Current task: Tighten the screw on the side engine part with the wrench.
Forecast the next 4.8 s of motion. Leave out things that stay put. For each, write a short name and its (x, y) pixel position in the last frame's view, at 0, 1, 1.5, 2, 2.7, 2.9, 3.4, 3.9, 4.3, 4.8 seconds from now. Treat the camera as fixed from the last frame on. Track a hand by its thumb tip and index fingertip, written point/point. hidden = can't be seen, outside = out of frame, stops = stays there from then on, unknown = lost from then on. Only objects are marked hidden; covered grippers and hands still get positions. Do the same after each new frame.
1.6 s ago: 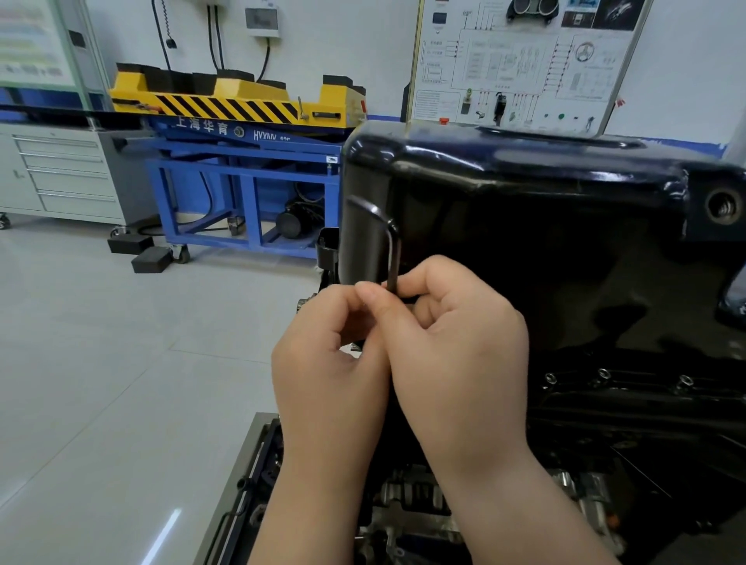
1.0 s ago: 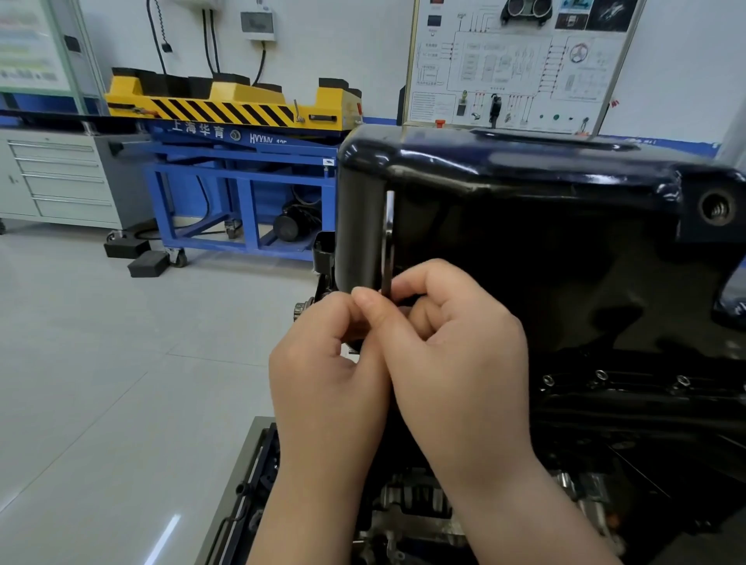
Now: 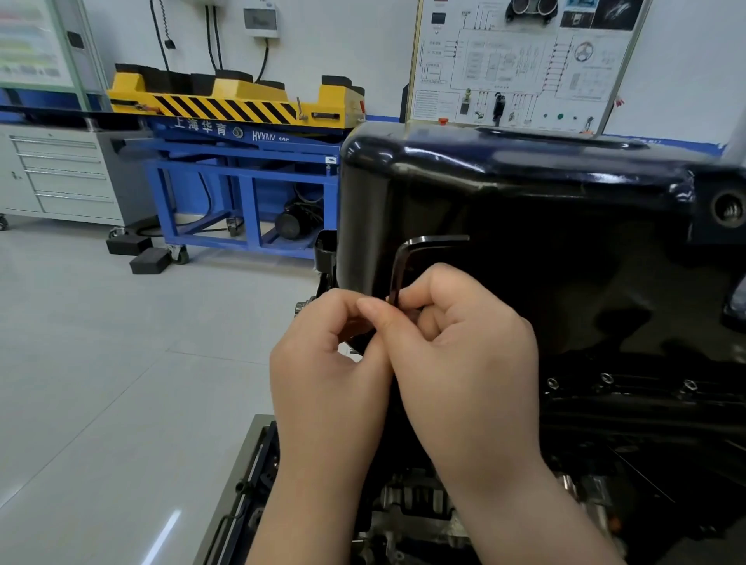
black L-shaped hex key: (396, 277) (402, 270) (403, 276) (387, 269) (401, 280) (403, 280) (404, 283) (400, 274) (375, 288) (387, 281)
left hand: (392, 325)/(405, 324) (396, 313)/(410, 314) (398, 310)/(419, 324) (383, 310)/(397, 322) (395, 313)/(415, 317) (396, 326)/(412, 319) (399, 320)/(409, 312) (404, 318)/(405, 322) (396, 320)/(396, 339) (398, 321)/(399, 330)
right hand: (360, 299)/(388, 323) (375, 292)/(368, 301) (374, 295)/(353, 293) (369, 300)/(346, 280) (378, 297)/(361, 297) (359, 303)/(384, 329) (378, 300)/(358, 301) (392, 285)/(388, 215) (420, 283)/(352, 236) (426, 254)/(334, 275)

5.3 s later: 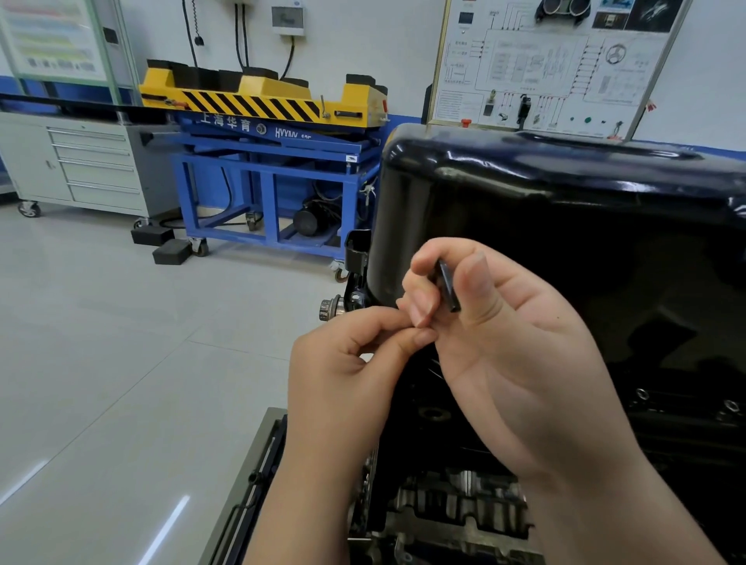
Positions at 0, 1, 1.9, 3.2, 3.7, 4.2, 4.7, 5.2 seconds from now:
black L-shaped hex key: (442, 283) (415, 268) (393, 287) (603, 343) (601, 343) (591, 335) (592, 328) (680, 338)
left hand: (435, 328)/(446, 329) (432, 308)/(451, 303) (429, 322)/(435, 313) (623, 373)/(629, 352) (633, 370)/(623, 352) (622, 367)/(641, 332) (606, 367)/(622, 346) (638, 361)/(620, 351)
right hand: (462, 259)/(408, 272) (537, 334)/(504, 264) (591, 404)/(583, 382) outside outside outside outside (729, 275)/(681, 278)

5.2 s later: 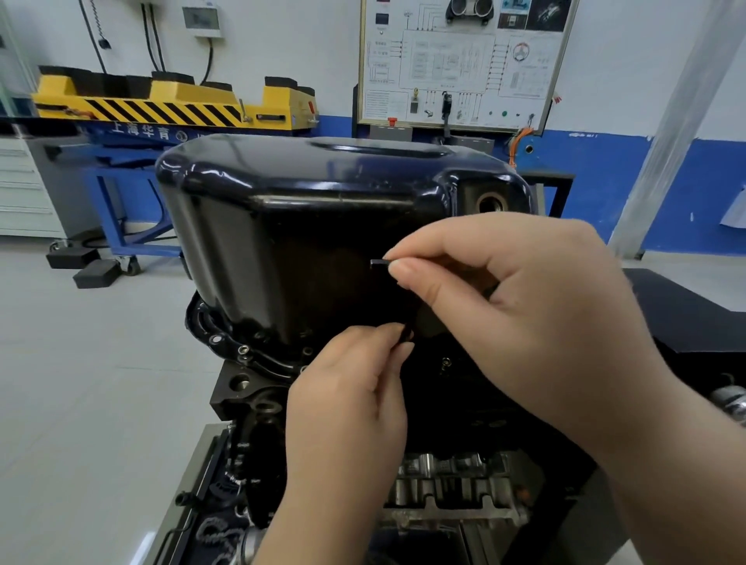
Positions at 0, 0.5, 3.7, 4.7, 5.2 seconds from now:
black L-shaped hex key: (415, 312) (416, 322) (283, 332) (293, 290) (289, 295)
left hand: (404, 335)/(408, 328) (414, 339)/(415, 331) (313, 343)/(306, 354) (308, 357)/(299, 360) (306, 363)/(302, 367)
right hand: (399, 258)/(384, 263) (383, 255)/(371, 269) (207, 265)/(216, 275) (238, 256)/(254, 259) (228, 276)/(265, 345)

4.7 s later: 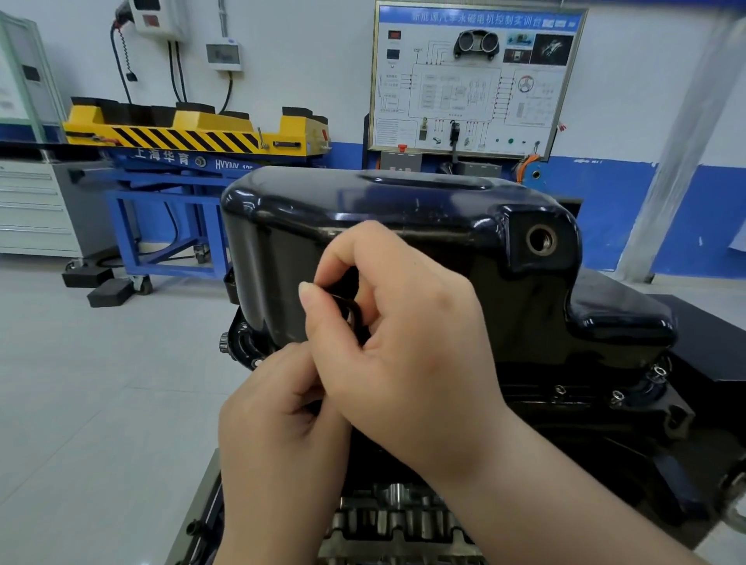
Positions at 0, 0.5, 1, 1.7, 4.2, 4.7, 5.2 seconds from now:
black L-shaped hex key: (353, 317) (344, 322) (383, 328) (350, 336) (282, 309) (293, 294) (308, 274)
left hand: (356, 382)/(359, 387) (349, 388)/(352, 393) (346, 389)/(344, 390) (240, 375)/(246, 352) (291, 318)/(297, 322) (287, 326)/(295, 342) (328, 301)/(325, 292)
right hand: (310, 285)/(326, 288) (306, 305)/(327, 371) (352, 320)/(337, 385) (329, 351)/(298, 336) unknown

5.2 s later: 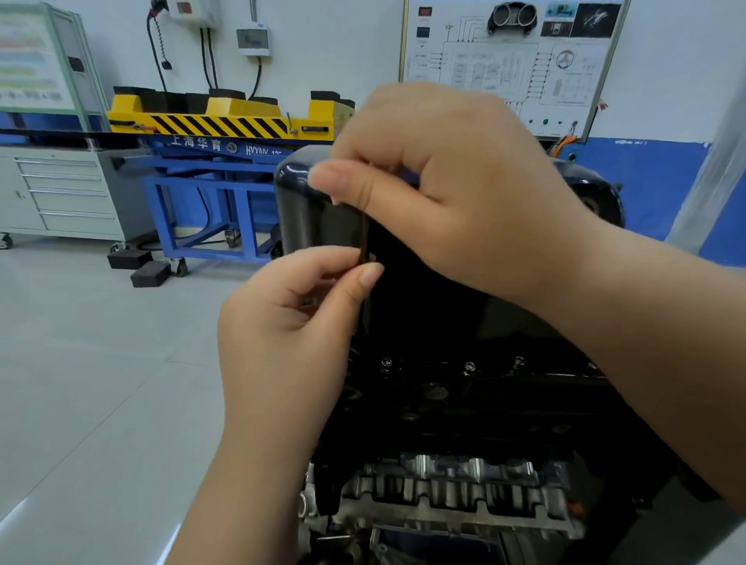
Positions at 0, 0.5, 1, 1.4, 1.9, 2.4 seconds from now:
black L-shaped hex key: (364, 239) (606, 292) (663, 293) (669, 295) (659, 311) hidden
left hand: (380, 265)/(379, 255) (601, 315)/(603, 306) (644, 315)/(659, 313) (649, 318)/(669, 316) (636, 315)/(628, 313) (634, 315)/(674, 336)
right hand: (323, 163)/(339, 202) (612, 251)/(586, 256) (678, 254)/(670, 259) (685, 255)/(682, 264) (644, 255)/(738, 278) (622, 237)/(712, 273)

